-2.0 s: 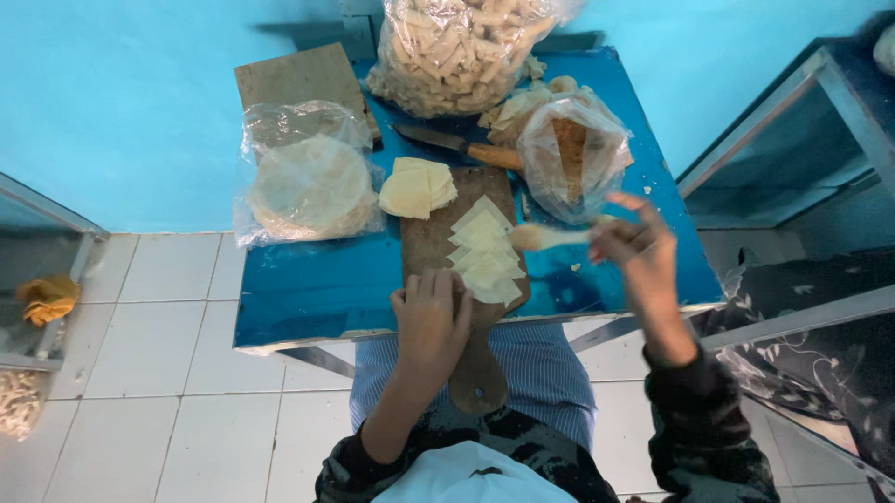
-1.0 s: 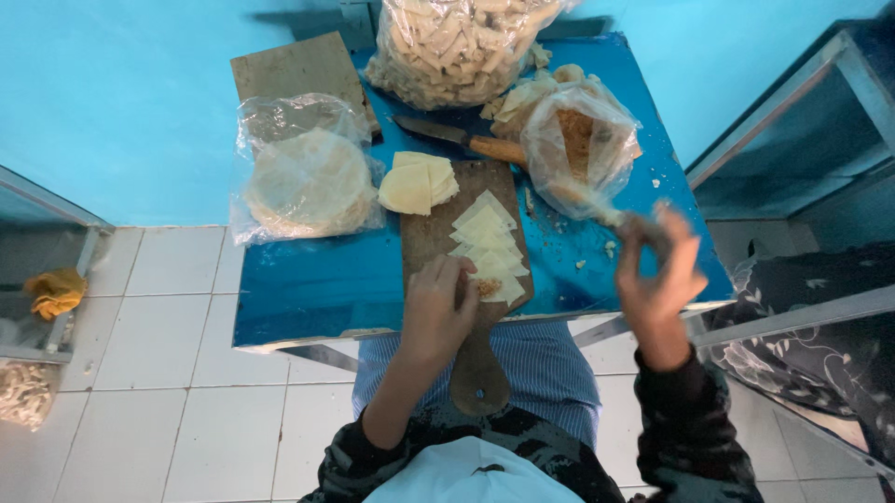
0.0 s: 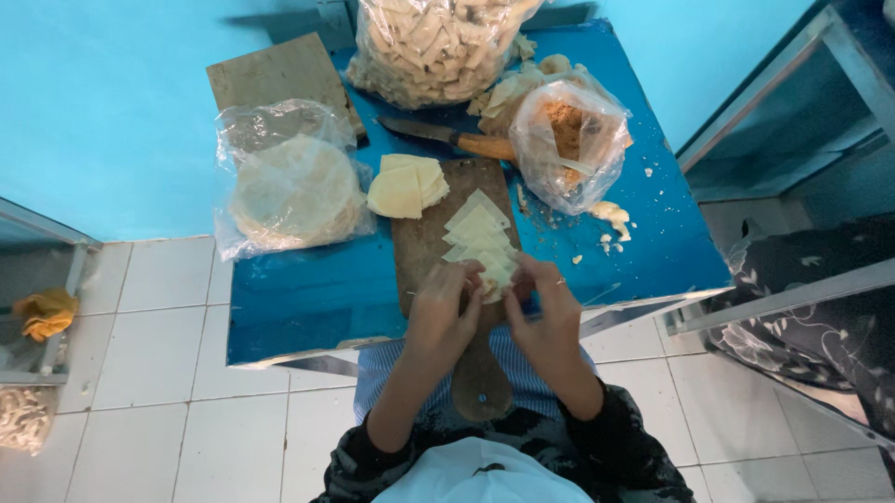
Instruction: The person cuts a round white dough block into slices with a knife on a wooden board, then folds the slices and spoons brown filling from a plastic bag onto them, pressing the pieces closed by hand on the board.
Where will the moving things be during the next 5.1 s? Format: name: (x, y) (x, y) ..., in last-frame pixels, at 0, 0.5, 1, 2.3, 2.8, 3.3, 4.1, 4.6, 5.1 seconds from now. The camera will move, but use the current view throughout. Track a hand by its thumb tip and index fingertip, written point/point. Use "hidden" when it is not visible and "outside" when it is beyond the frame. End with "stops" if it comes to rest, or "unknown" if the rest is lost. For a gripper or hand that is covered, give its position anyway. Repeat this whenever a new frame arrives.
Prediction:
thin pale dough wrapper: (491, 285) (486, 290) (486, 286) (482, 278) (483, 274) (482, 272) (491, 270) (667, 92) hidden
left hand: (479, 292)/(478, 267) (479, 294)/(479, 285) (480, 298)/(480, 285) (469, 282)/(475, 271) (473, 275)/(475, 264) (472, 272)/(475, 264) (486, 273)/(470, 239) (464, 262)/(448, 236) (467, 268)/(446, 244)
right hand: (506, 289)/(516, 253) (492, 309)/(505, 273) (497, 297)/(511, 248) (497, 278)/(485, 231) (489, 280)/(482, 242) (495, 284)/(488, 249) (503, 271)/(512, 215) (636, 102)/(718, 65) (606, 89)/(599, 52)

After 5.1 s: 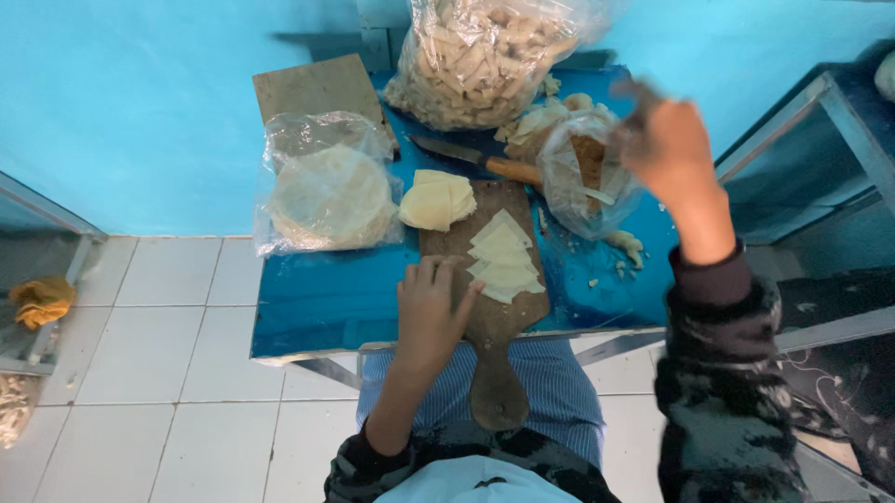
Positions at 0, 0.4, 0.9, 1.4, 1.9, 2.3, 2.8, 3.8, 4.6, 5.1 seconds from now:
small white plastic spoon: (597, 194) (595, 191) (596, 183) (623, 184) (525, 274) (523, 280) (586, 234) (589, 192) stops
left hand: (480, 285)/(461, 261) (481, 289)/(469, 279) (480, 283)/(474, 267) (479, 283)/(475, 264) (477, 286)/(472, 263) (478, 285)/(473, 263) (486, 283)/(480, 261) (495, 293)/(495, 283) (497, 290)/(495, 277) (496, 290)/(500, 274)
right hand: (623, 128)/(618, 95) (592, 193)/(592, 166) (602, 182)/(597, 150) (667, 188)/(680, 159) (565, 283)/(575, 250) (570, 293)/(577, 275) (621, 259)/(638, 247) (527, 287)/(540, 246) (516, 287)/(538, 244) (509, 293)/(531, 258)

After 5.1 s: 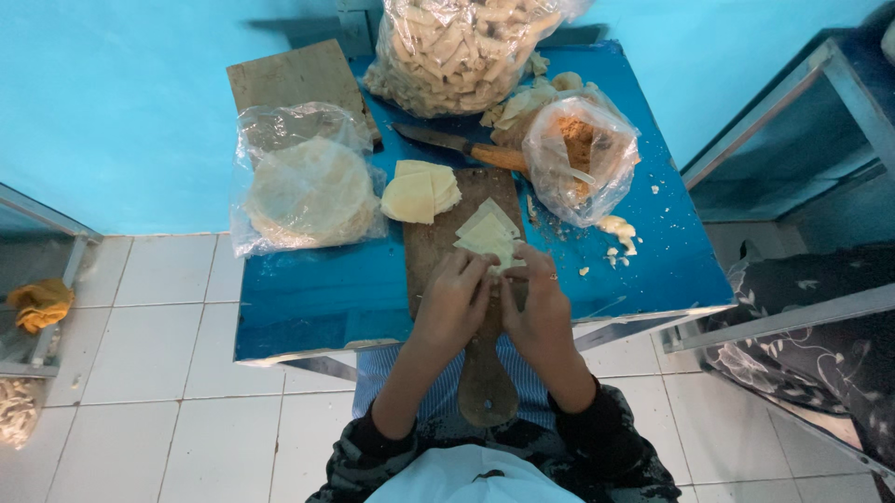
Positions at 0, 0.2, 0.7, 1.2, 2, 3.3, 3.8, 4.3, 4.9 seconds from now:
thin pale dough wrapper: (496, 274) (497, 276) (493, 281) (494, 273) (495, 273) (495, 266) (495, 259) (491, 256) (495, 240)
left hand: (489, 280)/(493, 263) (489, 285)/(490, 273) (488, 297)/(492, 277) (489, 276)/(491, 266) (484, 277)/(487, 268) (482, 268)/(485, 262) (483, 261)/(484, 251) (479, 260)/(481, 251) (487, 255)/(476, 220)
right hand: (502, 282)/(523, 246) (500, 289)/(527, 246) (504, 287)/(513, 251) (503, 281)/(515, 244) (507, 284)/(521, 242) (505, 268)/(500, 225) (505, 262)/(495, 226) (495, 259)/(493, 225) (507, 242)/(541, 189)

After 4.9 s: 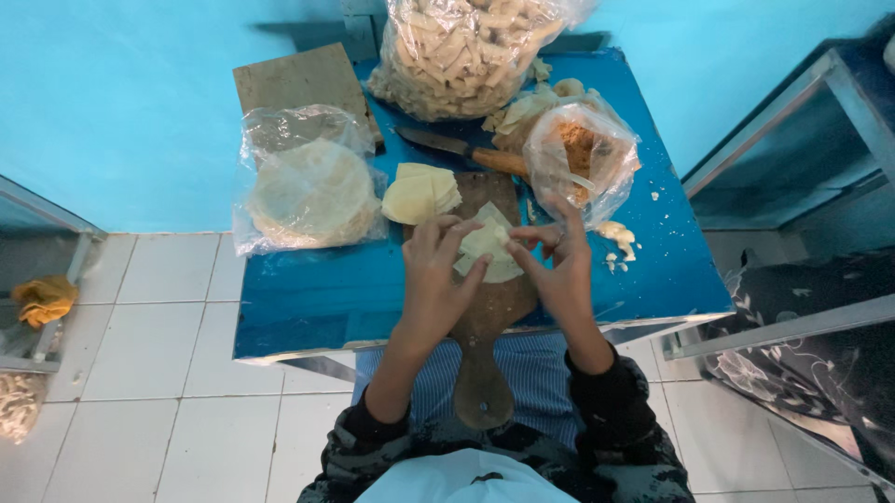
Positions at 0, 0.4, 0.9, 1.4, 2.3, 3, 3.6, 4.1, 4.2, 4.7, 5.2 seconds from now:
small white plastic spoon: (579, 180) (579, 180) (579, 180) (589, 177) (585, 158) (611, 159) (526, 249) (502, 258) (505, 261) (609, 166) (581, 183)
thin pale dough wrapper: (495, 243) (504, 252) outside hidden hidden hidden hidden hidden hidden hidden hidden
left hand: (486, 258)/(476, 223) (494, 262)/(473, 222) (470, 256)/(457, 229) (476, 267)/(462, 249) (475, 260)/(468, 247) (473, 261)/(470, 245) (472, 262)/(469, 243) (474, 261)/(467, 241) (475, 261)/(467, 241) (480, 263)/(479, 246) (482, 266)/(485, 253)
right hand: (507, 245)/(541, 194) (518, 255)/(550, 195) outside (604, 170)/(599, 155) (589, 167)/(594, 125) (641, 152)/(659, 126) (568, 243)/(583, 216) (553, 272)/(562, 264) (552, 277)/(558, 270) (623, 195)/(646, 166) (517, 267)/(525, 234)

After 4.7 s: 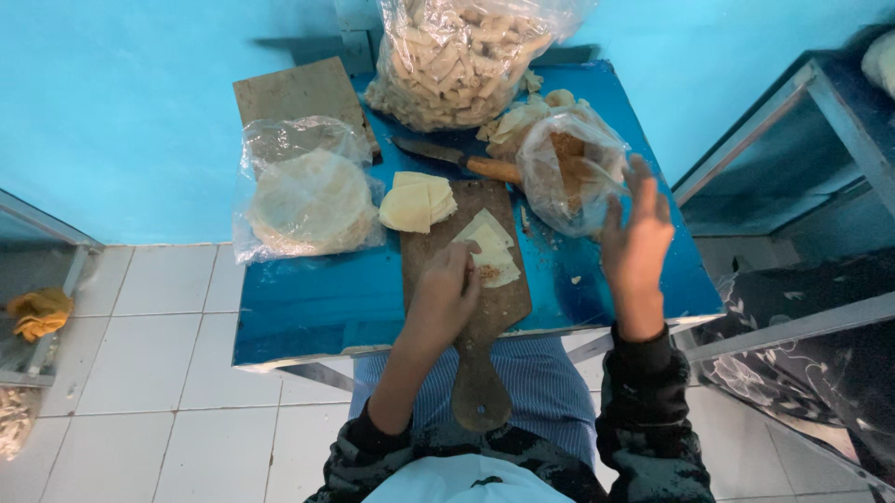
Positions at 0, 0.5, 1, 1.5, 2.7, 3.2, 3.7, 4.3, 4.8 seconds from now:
small white plastic spoon: (600, 173) (574, 190) stops
left hand: (476, 270)/(474, 253) (478, 273)/(481, 260) (479, 273)/(483, 258) (482, 279)/(485, 269) (479, 275)/(483, 264) (477, 275)/(482, 268) (474, 263)/(478, 262) (483, 266)/(481, 261) (471, 257)/(477, 255)
right hand: (615, 201)/(636, 172) (512, 274)/(520, 240) (500, 275)/(509, 238) (498, 283)/(496, 242) (495, 283)/(496, 247) (496, 267)/(498, 223) (495, 266)/(495, 225) (493, 264)/(487, 219) (495, 260)/(487, 221)

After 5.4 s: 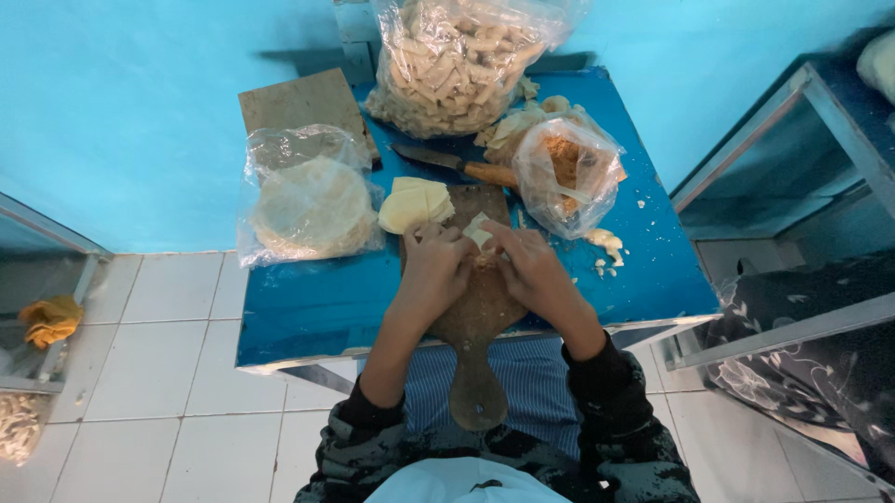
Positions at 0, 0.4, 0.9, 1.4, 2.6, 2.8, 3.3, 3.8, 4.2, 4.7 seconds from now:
small white plastic spoon: (569, 193) (569, 193) (569, 193) (569, 193) (569, 193) (569, 193) (569, 193) (569, 193) (571, 175) (568, 169)
thin pale dough wrapper: (484, 254) (485, 251) (491, 246) (487, 248) (494, 249) (499, 253) outside hidden hidden hidden
left hand: (467, 263)/(473, 255) (470, 256)/(475, 250) (476, 253)/(478, 249) (473, 248)/(476, 243) (497, 256)/(477, 201) (482, 251)/(467, 204) (475, 243)/(460, 212) (476, 251)/(457, 227) (469, 255)/(458, 239) (472, 248)/(472, 226)
right hand: (496, 263)/(484, 221) (494, 260)/(482, 219) (493, 256)/(488, 214) (501, 271)/(489, 234) (504, 261)/(502, 208) (507, 258)/(506, 204) (564, 42)/outside (585, 184)/(590, 165) (576, 177)/(572, 149) (567, 174)/(565, 139)

